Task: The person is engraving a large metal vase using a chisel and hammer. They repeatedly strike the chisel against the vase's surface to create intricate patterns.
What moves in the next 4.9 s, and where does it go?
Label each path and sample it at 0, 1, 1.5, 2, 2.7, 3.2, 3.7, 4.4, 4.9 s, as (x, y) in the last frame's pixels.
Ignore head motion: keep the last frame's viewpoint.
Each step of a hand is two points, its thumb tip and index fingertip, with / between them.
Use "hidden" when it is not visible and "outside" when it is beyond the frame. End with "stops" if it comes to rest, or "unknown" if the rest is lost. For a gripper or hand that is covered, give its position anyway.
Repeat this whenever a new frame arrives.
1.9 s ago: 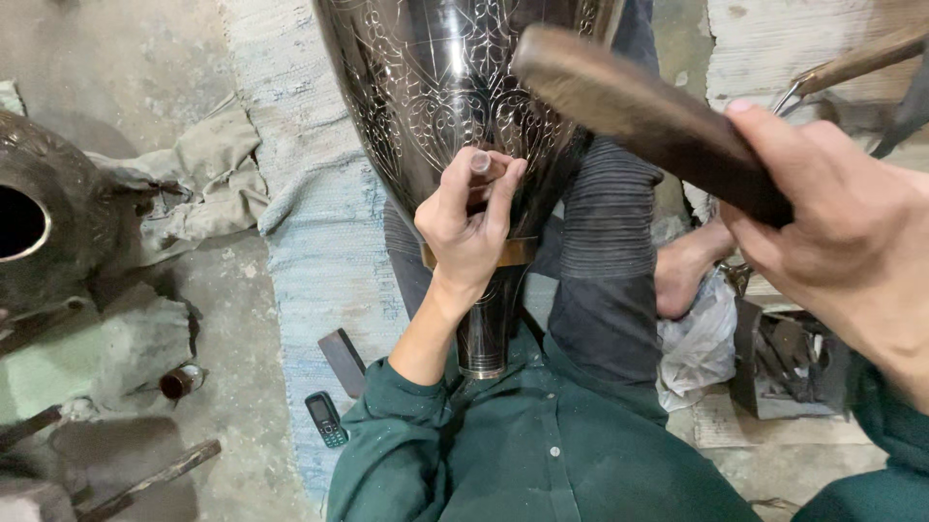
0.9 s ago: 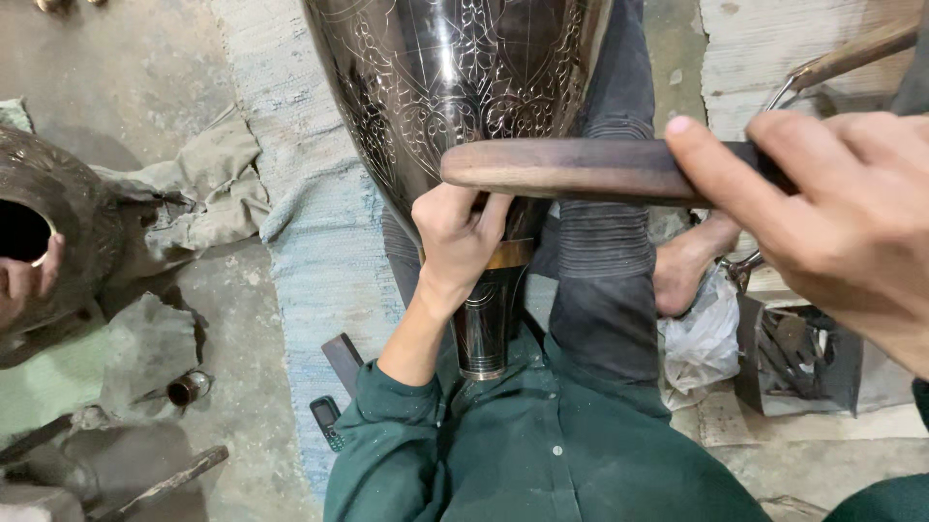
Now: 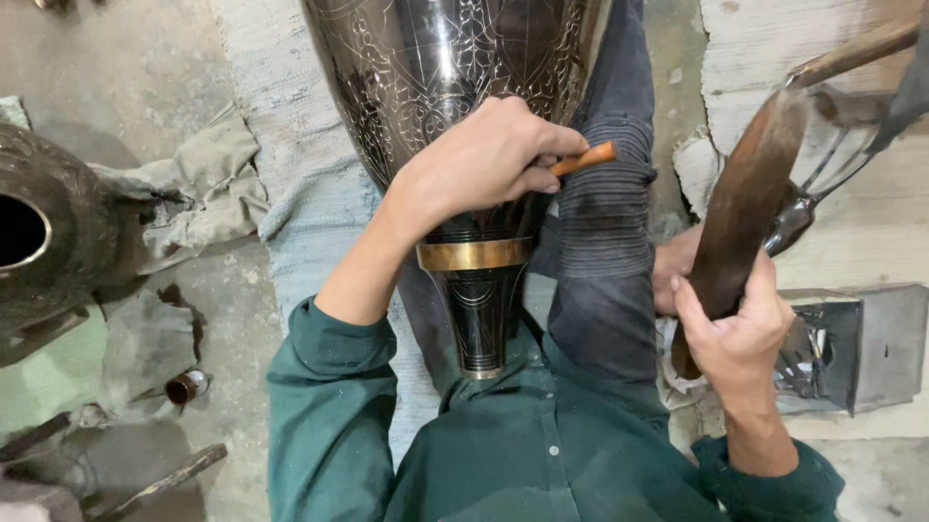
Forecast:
orange-handled chisel: (578, 161) (410, 109) (456, 103) (472, 98) (506, 102) (518, 114) (528, 132) (532, 142) (455, 119)
flat wooden mallet stick: (740, 225) (806, 265) (783, 168) (647, 106) (762, 63) (681, 86) (645, 121) (769, 100) (625, 108)
left hand: (560, 190)/(586, 154) (448, 136)/(424, 90) (483, 126)/(453, 74) (494, 130)/(468, 54) (510, 134)/(504, 59) (518, 149)/(523, 77) (518, 161)/(539, 97) (510, 166)/(548, 115) (478, 139)/(450, 91)
right hand: (677, 280)/(718, 234) (696, 299)/(754, 274) (663, 248)/(683, 245) (729, 165)/(735, 113) (726, 119)/(743, 67) (716, 150)/(747, 110) (703, 182)/(727, 136) (672, 194)/(704, 169) (696, 164)/(687, 123)

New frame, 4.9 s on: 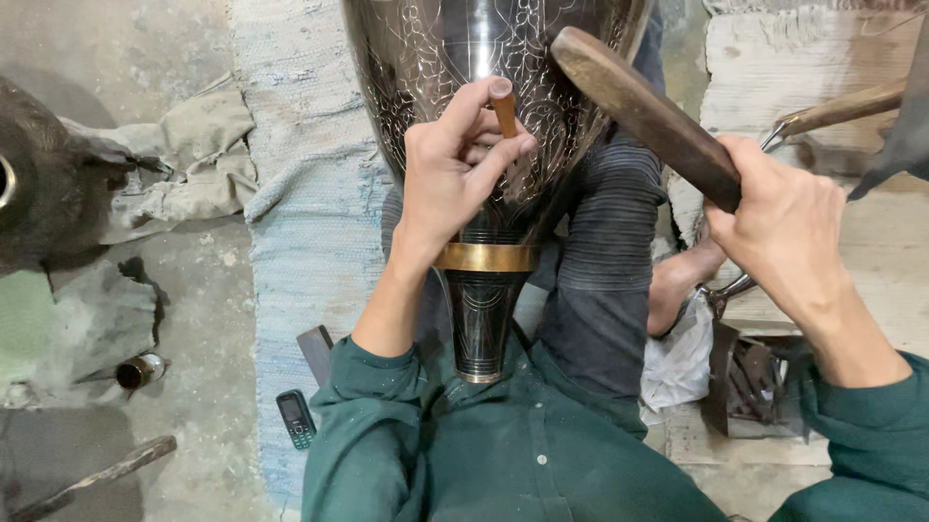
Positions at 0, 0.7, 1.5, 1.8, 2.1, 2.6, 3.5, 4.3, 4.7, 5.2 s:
orange-handled chisel: (505, 115) (518, 112) (503, 131) (501, 137) (496, 135) (495, 145) (327, 193) (348, 220) (393, 200) (532, 133)
flat wooden mallet stick: (660, 128) (655, 72) (641, 92) (679, 62) (616, 70) (600, 76) (776, 159) (692, 223) (688, 218) (659, 194)
left hand: (523, 138)/(507, 86) (526, 136)/(521, 69) (518, 145)/(506, 106) (512, 150)/(499, 116) (515, 150)/(494, 131) (512, 150)/(496, 144) (360, 181)/(328, 180) (375, 215)/(349, 213) (424, 207)/(398, 187) (537, 160)/(546, 97)
right hand: (721, 189)/(720, 149) (773, 112)/(754, 43) (785, 120)/(756, 53) (776, 124)/(756, 67) (785, 139)/(749, 77) (783, 155)/(753, 91) (705, 233)/(735, 215) (641, 274)/(656, 244) (636, 274)/(653, 246) (656, 268)/(679, 228)

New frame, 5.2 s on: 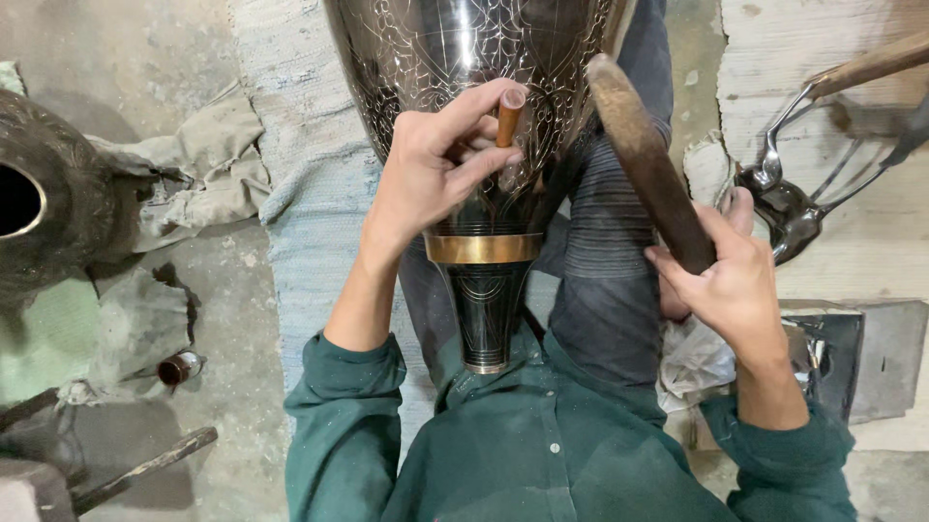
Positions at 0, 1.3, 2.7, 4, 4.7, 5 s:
orange-handled chisel: (507, 123) hidden hidden (514, 90) (555, 103) (548, 103)
flat wooden mallet stick: (656, 177) (582, 252) (638, 219) (697, 134) (780, 95) (736, 121)
large engraved metal vase with brass band: (480, 120) (474, 105) (493, 103) (481, 118) stops
left hand: (515, 151)/(517, 84) (439, 285)/(460, 277) (482, 358)/(516, 310) (534, 132)/(526, 43) (550, 142)/(572, 63) (545, 139)/(569, 61)
right hand: (656, 255)/(679, 211) (554, 328)/(559, 297) (587, 303)/(592, 270) (720, 198)/(745, 163) (791, 176)/(828, 115) (806, 195)/(810, 130)

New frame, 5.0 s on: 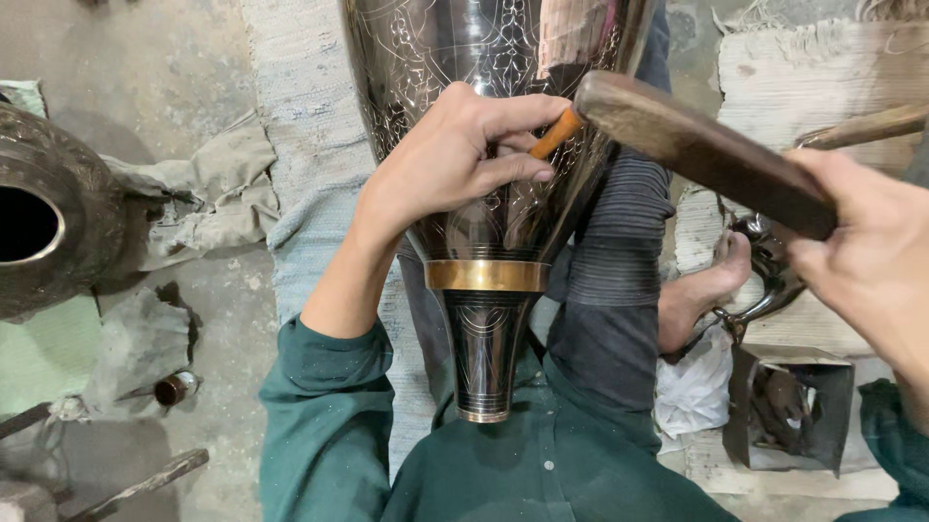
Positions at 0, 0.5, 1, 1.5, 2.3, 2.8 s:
orange-handled chisel: (555, 136) (535, 133) (472, 161) (487, 151) (503, 134) (516, 152)
flat wooden mallet stick: (718, 160) (715, 117) (644, 98) (630, 62) (689, 112) (687, 114)
left hand: (551, 167)/(573, 102) (540, 161)/(542, 102) (498, 161)/(470, 152) (511, 169)/(480, 146) (525, 159)/(501, 101) (535, 162)/(519, 107)
right hand: (782, 226)/(782, 169) (808, 167)/(807, 97) (792, 122)/(739, 41) (785, 125)/(744, 43) (797, 134)/(774, 81) (827, 138)/(807, 60)

